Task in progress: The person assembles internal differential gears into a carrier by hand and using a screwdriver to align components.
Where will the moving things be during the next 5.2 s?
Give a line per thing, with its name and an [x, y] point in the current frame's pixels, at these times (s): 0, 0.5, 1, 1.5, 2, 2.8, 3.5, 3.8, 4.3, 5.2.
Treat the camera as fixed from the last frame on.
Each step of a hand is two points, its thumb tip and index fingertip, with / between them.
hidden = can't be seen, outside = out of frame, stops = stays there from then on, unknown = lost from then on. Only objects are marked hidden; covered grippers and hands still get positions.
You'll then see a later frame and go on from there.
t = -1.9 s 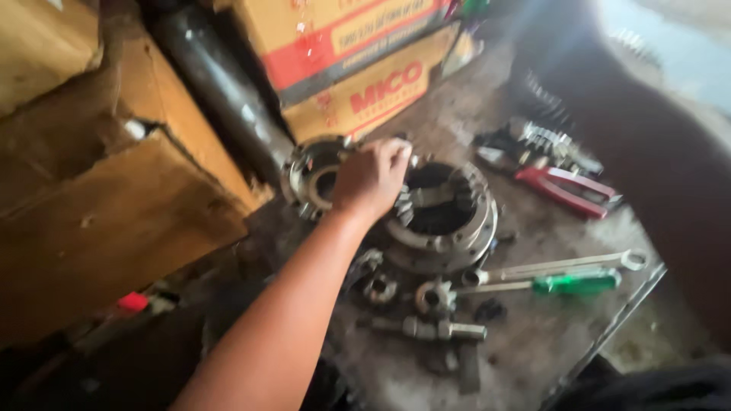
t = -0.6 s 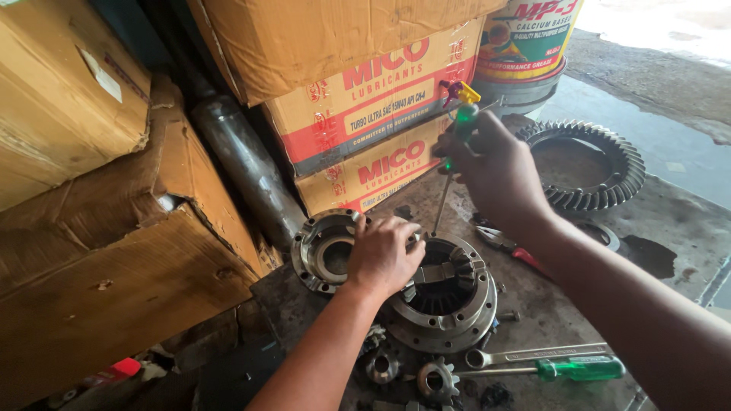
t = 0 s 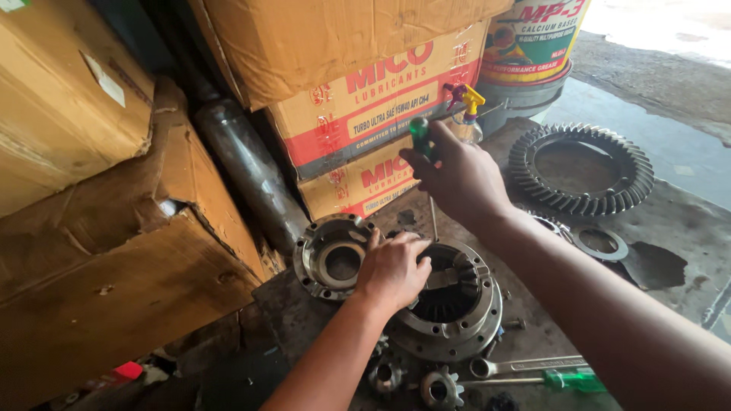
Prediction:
green-handled screwdriver: [427, 175] [465, 132] [438, 181] [462, 189] [466, 188] [496, 161] [503, 195] [483, 199] [506, 215] [482, 179]
right hand: [412, 157]/[427, 140] [453, 88]/[464, 90] [430, 156]/[435, 149] [460, 181]/[462, 194] [466, 175]/[468, 183] [506, 129]/[512, 162] [491, 169]/[519, 181] [467, 186]/[495, 191] [495, 220]/[506, 220] [459, 162]/[484, 181]

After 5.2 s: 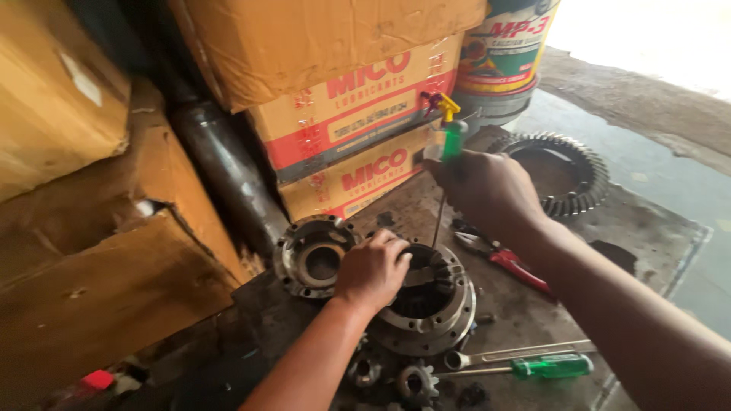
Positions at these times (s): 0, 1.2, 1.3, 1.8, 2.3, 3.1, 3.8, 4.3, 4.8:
green-handled screwdriver: [447, 180] [430, 159] [436, 165] [427, 181] [431, 199] [450, 177] [458, 179] [448, 190] [425, 193]
left hand: [409, 256]/[405, 249] [405, 257]/[403, 239] [404, 257]/[402, 243] [405, 258]/[400, 246] [406, 258]/[401, 247] [404, 257]/[400, 244] [394, 243]/[389, 246] [382, 233]/[378, 232] [386, 245]/[377, 236]
right hand: [425, 164]/[449, 182] [429, 142]/[432, 127] [427, 143]/[440, 174] [410, 161]/[431, 189] [418, 194]/[422, 215] [434, 165]/[430, 188] [452, 157]/[447, 188] [438, 180]/[443, 203] [413, 188]/[420, 213]

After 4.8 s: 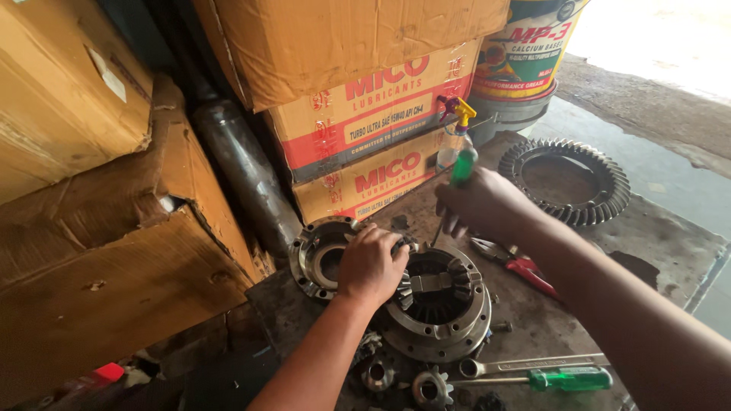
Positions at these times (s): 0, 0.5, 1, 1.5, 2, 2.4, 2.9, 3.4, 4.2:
green-handled screwdriver: [452, 195] [457, 205] [471, 167] [481, 191] [512, 206] [515, 205] [488, 212] [516, 233] [526, 215]
left hand: [409, 247]/[399, 238] [410, 248]/[399, 251] [413, 250]/[398, 255] [413, 245]/[408, 239] [423, 252]/[418, 247] [427, 267]/[428, 260] [436, 270]/[425, 265] [433, 269]/[429, 261] [427, 250]/[425, 245]
right hand: [440, 190]/[446, 216] [439, 198]/[443, 222] [460, 153]/[456, 182] [480, 168]/[465, 197] [501, 188]/[515, 215] [502, 192]/[509, 223] [470, 207]/[484, 241] [496, 223]/[495, 248] [534, 195]/[512, 221]

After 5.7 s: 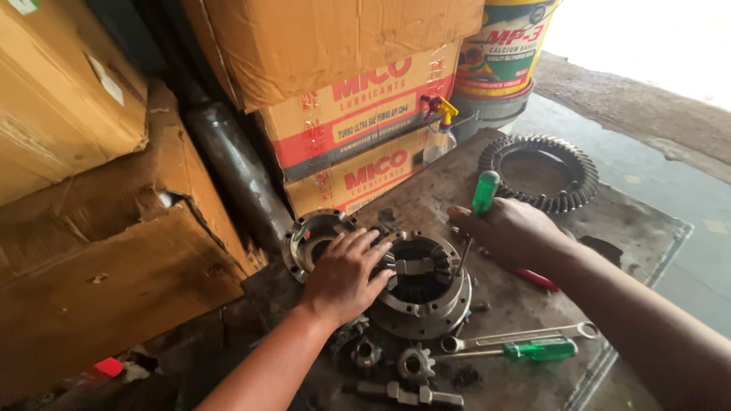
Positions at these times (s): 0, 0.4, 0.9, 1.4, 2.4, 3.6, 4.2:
green-handled screwdriver: [475, 221] [494, 237] [467, 217] [477, 216] [467, 218] [480, 198] [479, 210]
left hand: [388, 276]/[385, 242] [403, 281]/[392, 246] [427, 320]/[407, 257] [427, 320]/[407, 258] [428, 321]/[410, 264] [429, 314]/[414, 261] [432, 313]/[423, 287]
right hand: [453, 221]/[479, 247] [471, 230]/[467, 250] [444, 203]/[454, 243] [453, 204]/[451, 232] [449, 190]/[456, 229] [465, 157]/[468, 200] [457, 179]/[463, 220]

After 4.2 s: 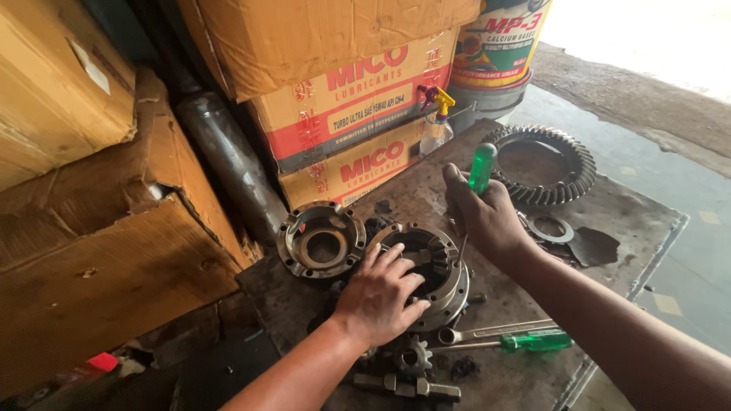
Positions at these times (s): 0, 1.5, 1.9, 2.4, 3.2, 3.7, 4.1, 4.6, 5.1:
green-handled screwdriver: [473, 202] [469, 197] [475, 213] [472, 155] [456, 173] [446, 224] [443, 242] [436, 178] [444, 192]
left hand: [425, 307]/[416, 280] [426, 313]/[405, 287] [427, 315]/[407, 288] [423, 316]/[405, 288] [420, 314]/[407, 285] [418, 315]/[411, 281] [416, 313]/[407, 287] [417, 312]/[412, 286] [379, 247]/[374, 244]
right hand: [450, 170]/[457, 212] [452, 161]/[453, 201] [457, 184]/[458, 222] [447, 123]/[454, 171] [433, 145]/[447, 187] [424, 185]/[428, 226] [418, 214]/[423, 247] [399, 156]/[418, 204] [426, 138]/[426, 163]

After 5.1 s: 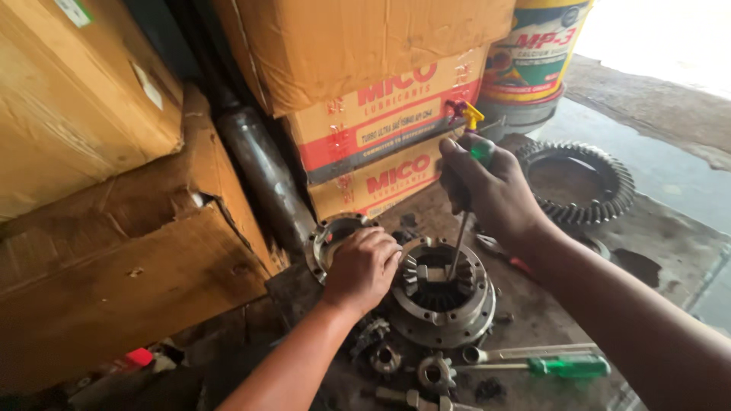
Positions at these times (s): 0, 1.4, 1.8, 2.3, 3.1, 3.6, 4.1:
green-handled screwdriver: [468, 208] [446, 221] [430, 210] [438, 209] [454, 209] [436, 212] [435, 206]
left hand: [402, 259]/[397, 255] [424, 256]/[421, 247] [435, 270]/[416, 240] [431, 280]/[420, 240] stops
right hand: [452, 155]/[451, 179] [428, 206]/[439, 209] [410, 195]/[441, 218] [413, 194]/[430, 210] [426, 180]/[437, 204] [409, 194]/[424, 215] [421, 191]/[422, 187]

